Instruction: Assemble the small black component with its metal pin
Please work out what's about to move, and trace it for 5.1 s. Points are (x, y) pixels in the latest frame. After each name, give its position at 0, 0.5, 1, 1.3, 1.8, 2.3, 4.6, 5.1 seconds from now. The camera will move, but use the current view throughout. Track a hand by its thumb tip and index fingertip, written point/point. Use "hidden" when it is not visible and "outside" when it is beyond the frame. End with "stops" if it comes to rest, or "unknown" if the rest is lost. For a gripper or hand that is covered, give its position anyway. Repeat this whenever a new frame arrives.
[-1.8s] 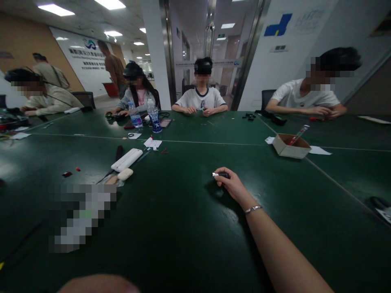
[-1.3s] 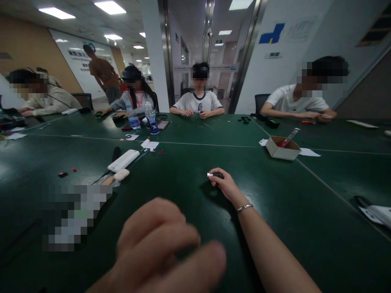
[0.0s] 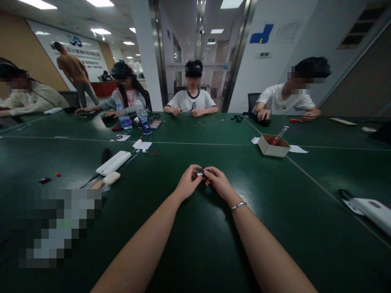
left hand: (201, 175)/(201, 169) (200, 174)/(201, 169) (200, 174)/(202, 170) (199, 174)/(201, 170) (197, 172)/(201, 171) (199, 172)/(200, 166) (84, 207)/(86, 197) (86, 206)/(87, 196)

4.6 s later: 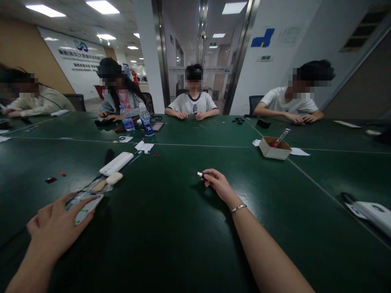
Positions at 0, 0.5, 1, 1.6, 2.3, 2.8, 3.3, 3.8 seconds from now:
left hand: (88, 206)/(89, 196) (90, 205)/(90, 195) (132, 197)/(133, 180) (201, 174)/(204, 175) (198, 175)/(196, 183) stops

